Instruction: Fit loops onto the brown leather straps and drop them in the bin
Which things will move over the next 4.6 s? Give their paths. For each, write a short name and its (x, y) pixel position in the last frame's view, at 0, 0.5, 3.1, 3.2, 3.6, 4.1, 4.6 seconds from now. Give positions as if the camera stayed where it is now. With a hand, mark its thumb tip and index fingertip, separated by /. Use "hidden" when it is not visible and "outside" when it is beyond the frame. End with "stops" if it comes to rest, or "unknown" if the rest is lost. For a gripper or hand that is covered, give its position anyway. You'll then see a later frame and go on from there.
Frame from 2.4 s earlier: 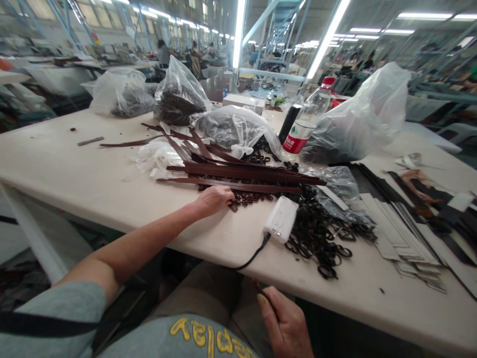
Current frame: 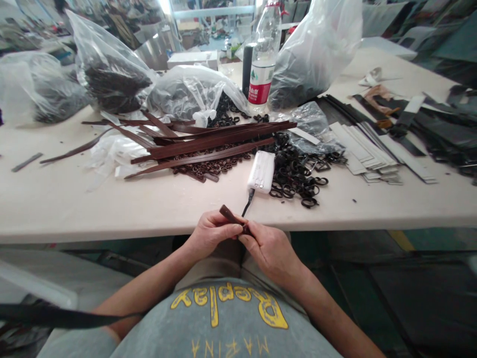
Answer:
brown leather strap: (238, 223) (238, 224) outside hidden hidden hidden hidden
left hand: (244, 228)/(245, 223) (236, 223)/(238, 216) outside outside (178, 219)/(172, 192) (180, 221)/(175, 194) (177, 222)/(171, 190)
right hand: (241, 234)/(236, 230) (247, 238)/(248, 248) unknown

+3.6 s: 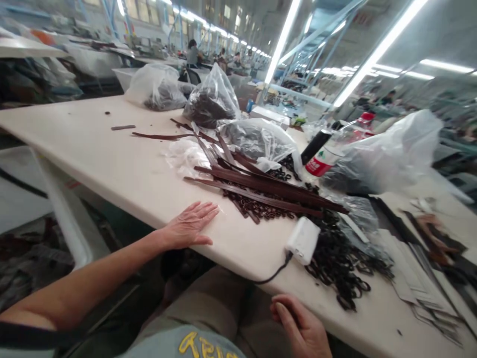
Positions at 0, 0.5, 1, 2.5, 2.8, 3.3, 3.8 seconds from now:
brown leather strap: (252, 195) (252, 195) (254, 194) (272, 287) (284, 334) (265, 279) (259, 280)
left hand: (213, 240)/(219, 212) (214, 242)/(219, 214) (215, 244)/(220, 211) (246, 217)/(254, 225) (272, 265)/(282, 268) (243, 244)/(232, 263) (252, 256)/(238, 270)
right hand: (279, 303)/(274, 305) (282, 219)/(277, 217) (265, 201)/(262, 198) (301, 338)/(297, 347) (274, 307)/(253, 304) (277, 290)/(267, 268) (248, 280)/(250, 263)

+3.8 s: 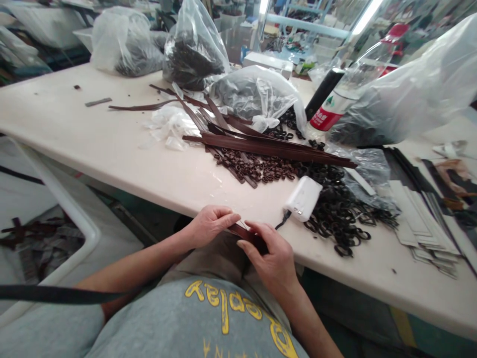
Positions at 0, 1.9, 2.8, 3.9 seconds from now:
brown leather strap: (252, 238) hidden (271, 242) (265, 240)
small brown leather loop: hidden (219, 155) (255, 226) (251, 226)
left hand: (243, 217)/(231, 231) (219, 156)/(221, 155) (249, 230)/(261, 225) (251, 231)/(248, 225)

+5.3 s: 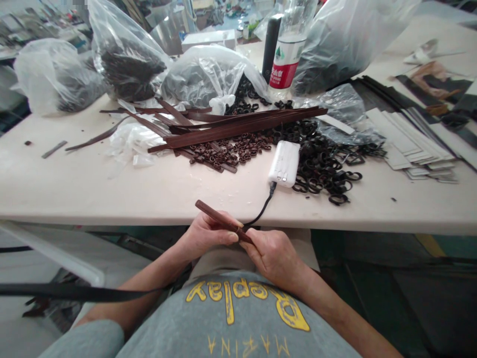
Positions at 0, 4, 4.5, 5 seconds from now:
clear plastic sleeve: hidden hidden (138, 162) (175, 146)
left hand: (241, 242)/(239, 229) (132, 166)/(135, 158) (144, 165)/(147, 166) (176, 140)/(182, 143)

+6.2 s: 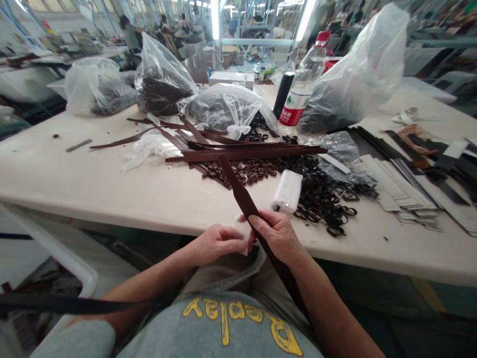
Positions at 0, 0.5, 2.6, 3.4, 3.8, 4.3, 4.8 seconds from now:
brown leather strap: (268, 249) (308, 265) (267, 241) (271, 238) (271, 233) stops
clear plastic sleeve: (247, 249) (263, 236) (249, 209) (269, 208) (256, 195) (264, 186) (249, 185)
left hand: (248, 243)/(248, 251) (241, 189)/(241, 199) (251, 190)/(256, 198) (272, 215)/(277, 219) (267, 210)/(269, 216) (273, 220)/(278, 230) (265, 204)/(269, 206)
right hand: (249, 215)/(239, 218) (296, 235)/(292, 249) (266, 240)/(261, 252) (268, 238)/(263, 253) (269, 237)/(262, 248) (269, 236)/(266, 254) (267, 235)/(263, 250)

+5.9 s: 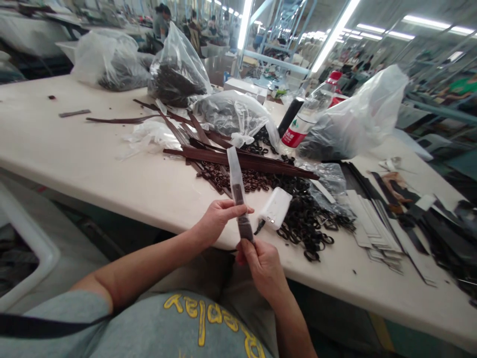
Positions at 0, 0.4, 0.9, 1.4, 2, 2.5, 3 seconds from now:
brown leather strap: (246, 234) (249, 240) (244, 240) (253, 241) (251, 239) (247, 240) (251, 246)
clear plastic sleeve: (238, 194) (237, 195) (235, 200) (253, 204) (249, 207) (245, 225) (250, 240)
left hand: (248, 208)/(250, 211) (245, 205)/(248, 209) (245, 211)/(248, 216) (258, 236)/(260, 237) (254, 220)/(256, 216) (247, 205)/(251, 208) (252, 232)/(253, 231)
right hand: (243, 239)/(238, 252) (247, 250)/(241, 256) (244, 246)/(236, 257) (249, 247)/(242, 261) (247, 246)/(240, 259) (245, 247)/(238, 259) (246, 246)/(241, 245)

